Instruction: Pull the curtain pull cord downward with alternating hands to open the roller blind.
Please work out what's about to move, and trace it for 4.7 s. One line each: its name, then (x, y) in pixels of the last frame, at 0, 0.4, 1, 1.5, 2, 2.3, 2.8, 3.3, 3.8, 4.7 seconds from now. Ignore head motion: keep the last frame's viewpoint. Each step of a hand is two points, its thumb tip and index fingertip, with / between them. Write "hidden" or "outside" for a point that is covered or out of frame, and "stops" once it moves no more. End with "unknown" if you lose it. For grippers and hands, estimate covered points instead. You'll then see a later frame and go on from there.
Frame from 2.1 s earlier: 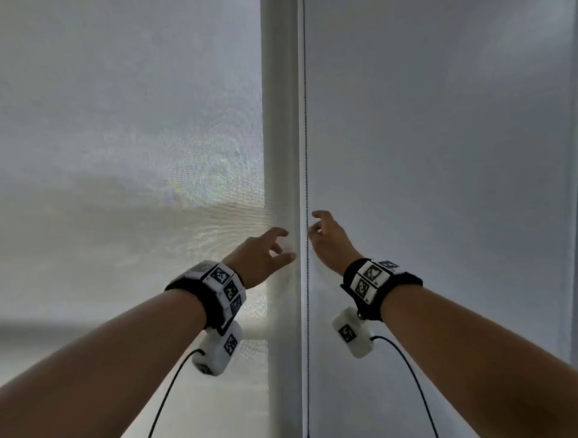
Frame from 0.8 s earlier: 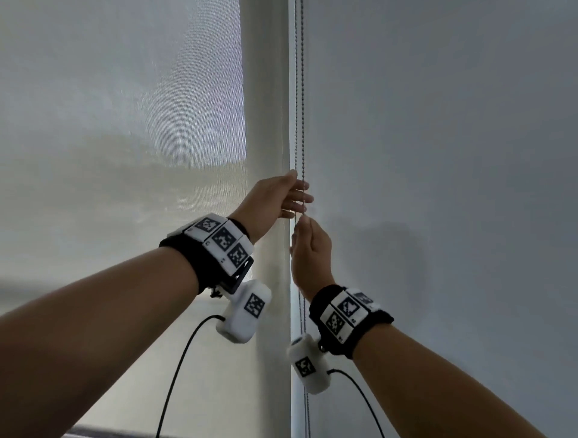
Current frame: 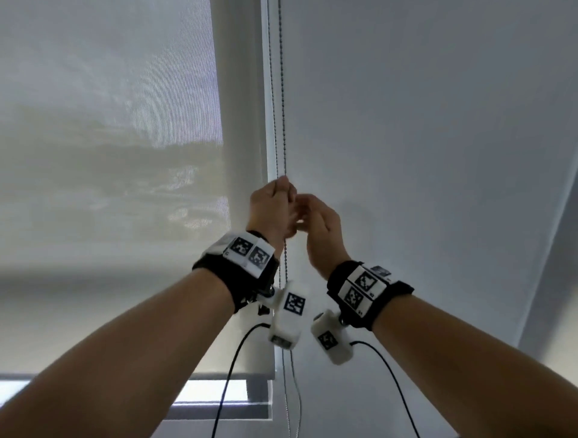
metal bead pull chain: (285, 217) (286, 226) (296, 210) (292, 237) (290, 218) (291, 218) (291, 218) (292, 231) (295, 233) (292, 221)
grey fabric roller blind: (135, 190) (116, 176) (110, 152) (134, 152) (111, 124) (107, 108) (101, 99) (113, 85) (124, 79) (94, 37)
left hand: (285, 184)/(297, 201) (289, 252)/(294, 272) (277, 161)/(304, 177) (294, 188)/(301, 202) (293, 231)/(296, 250) (291, 283)/(305, 284) (275, 238)/(300, 247) (278, 184)/(307, 196) (291, 200)/(299, 205) (291, 264)/(301, 269)
right hand: (308, 208)/(287, 204) (281, 155)/(283, 178) (295, 206)/(298, 232) (289, 261)/(296, 285) (299, 135)/(278, 139) (287, 129)/(287, 155) (291, 150)/(294, 176) (292, 229)/(295, 254) (290, 249)/(295, 274) (287, 116)/(274, 141)

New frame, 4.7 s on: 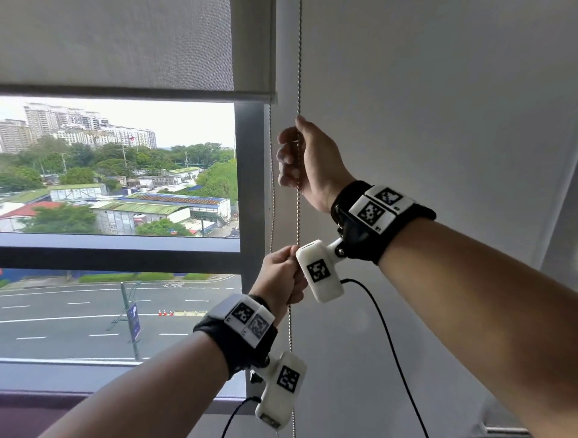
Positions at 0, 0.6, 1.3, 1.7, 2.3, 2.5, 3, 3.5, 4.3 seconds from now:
metal bead pull chain: (298, 219) (309, 221) (306, 240) (304, 230) (299, 231) (302, 236) (305, 230) (305, 239) (304, 230)
grey fabric roller blind: (137, 50) (149, 31) hidden hidden hidden hidden hidden hidden hidden
left hand: (295, 260)/(305, 264) (287, 235)/(307, 242) (304, 194)/(314, 206) (303, 219)/(310, 228) (299, 256)/(306, 275) (301, 272)/(315, 289) (288, 191)/(312, 204) (299, 218)/(309, 210) (305, 262)/(312, 269)
right hand: (298, 123)/(285, 145) (312, 163)/(312, 193) (298, 246)/(308, 272) (323, 207)/(303, 210) (299, 151)/(303, 175) (303, 173)/(308, 200) (306, 213)/(306, 242) (298, 246)/(307, 275) (308, 140)/(291, 151)

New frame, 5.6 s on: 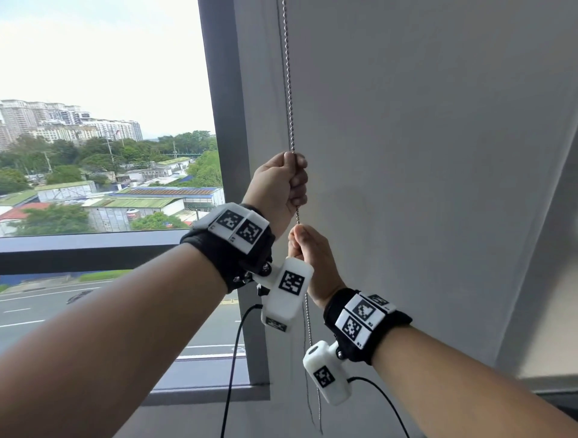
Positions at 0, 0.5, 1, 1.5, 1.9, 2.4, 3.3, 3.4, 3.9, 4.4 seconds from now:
metal bead pull chain: (297, 218) (288, 209) (293, 216) (290, 205) (291, 214) (292, 213) (285, 210) (285, 211) (288, 197) (298, 152)
left hand: (291, 160)/(305, 167) (285, 220)/(294, 219) (299, 267)/(304, 280) (271, 231)/(296, 237) (283, 178)/(309, 185) (283, 207)/(298, 204) (297, 277)/(309, 278) (292, 267)/(308, 272) (274, 156)/(292, 165) (270, 156)/(268, 154)
right hand: (297, 229)/(299, 251) (302, 203)/(286, 215) (290, 138)/(290, 162) (291, 175)/(292, 200) (292, 242)/(296, 266) (300, 240)/(292, 258) (281, 130)/(284, 154) (282, 133)/(285, 156) (286, 133)/(279, 166) (294, 146)/(281, 163)

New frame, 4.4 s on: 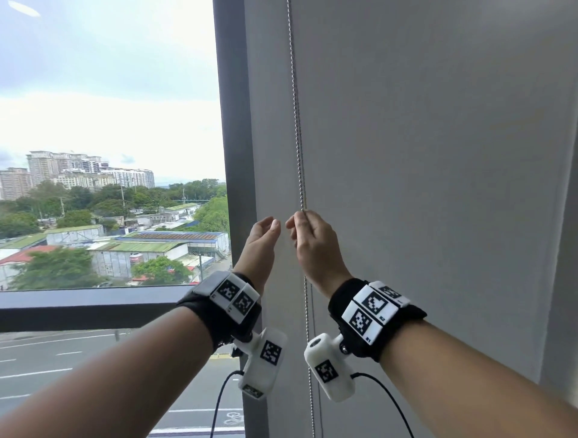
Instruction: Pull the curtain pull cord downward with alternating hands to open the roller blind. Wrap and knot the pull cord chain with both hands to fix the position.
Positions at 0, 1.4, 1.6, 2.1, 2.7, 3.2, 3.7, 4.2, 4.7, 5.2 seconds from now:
metal bead pull chain: (303, 219) (290, 221) (295, 226) (290, 270) (296, 215) (304, 211) (306, 214) (300, 204) (306, 199) (312, 205)
left hand: (277, 221)/(275, 217) (292, 229)/(300, 225) (296, 231)/(304, 230) (285, 235)/(294, 243) (291, 225)/(290, 217) (286, 196)/(287, 211) (318, 228)/(326, 227) (269, 208)/(278, 194) (264, 206)/(221, 226) (269, 218)/(264, 241)
right hand: (300, 214)/(288, 229) (293, 250)/(288, 243) (296, 256)/(285, 258) (319, 277)/(338, 278) (288, 184)/(283, 196) (296, 183)/(288, 193) (291, 188)/(289, 194) (292, 201)/(291, 200) (308, 220)/(305, 208) (308, 214)/(307, 212)

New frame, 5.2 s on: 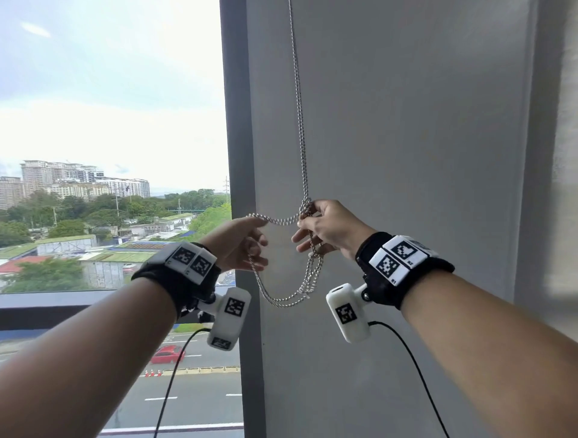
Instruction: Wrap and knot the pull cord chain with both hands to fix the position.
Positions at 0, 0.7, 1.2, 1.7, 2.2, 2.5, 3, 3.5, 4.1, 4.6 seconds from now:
metal bead pull chain: (303, 215) (303, 216) (300, 222) (302, 243) (297, 238) (294, 244) (306, 242) (302, 239) (298, 224) (290, 228)
left hand: (268, 225)/(265, 244) (315, 267)/(309, 271) (303, 267)/(303, 263) (295, 252)/(298, 259) (292, 232)/(300, 243) (296, 258)/(306, 268) (313, 293)/(319, 296) (300, 288)/(306, 296) (298, 201)/(301, 201) (294, 185)/(300, 187)
right hand: (300, 222)/(300, 221) (299, 224)/(294, 225) (302, 233)/(296, 232) (304, 223)/(298, 205) (303, 221)/(300, 196) (295, 225)/(297, 211) (292, 204)/(295, 213) (294, 201)/(299, 207) (298, 201)/(299, 207) (291, 211)/(289, 217)

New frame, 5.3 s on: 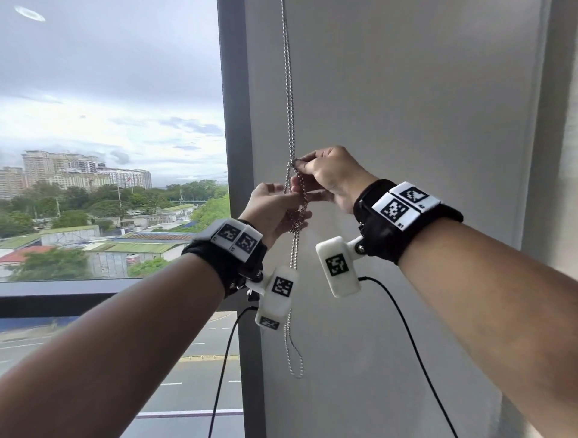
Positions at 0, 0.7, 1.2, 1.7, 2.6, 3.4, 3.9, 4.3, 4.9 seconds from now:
metal bead pull chain: (296, 203) (293, 200) (305, 209) (304, 212) (299, 219) (293, 236) (298, 236) (296, 236) (307, 234)
left hand: (307, 201)/(289, 194) (274, 213)/(264, 218) (286, 213)/(285, 217) (285, 295)/(277, 306) (297, 208)/(295, 217) (296, 256)/(298, 264) (298, 304)/(305, 305) (295, 312)/(300, 314) (286, 266)/(294, 272)
right hand: (294, 166)/(294, 167) (306, 206)/(308, 207) (308, 211)/(302, 212) (309, 204)/(298, 208) (295, 223)/(301, 207) (285, 193)/(291, 206) (290, 192)/(292, 199) (290, 193)/(293, 199) (294, 192)/(297, 197)

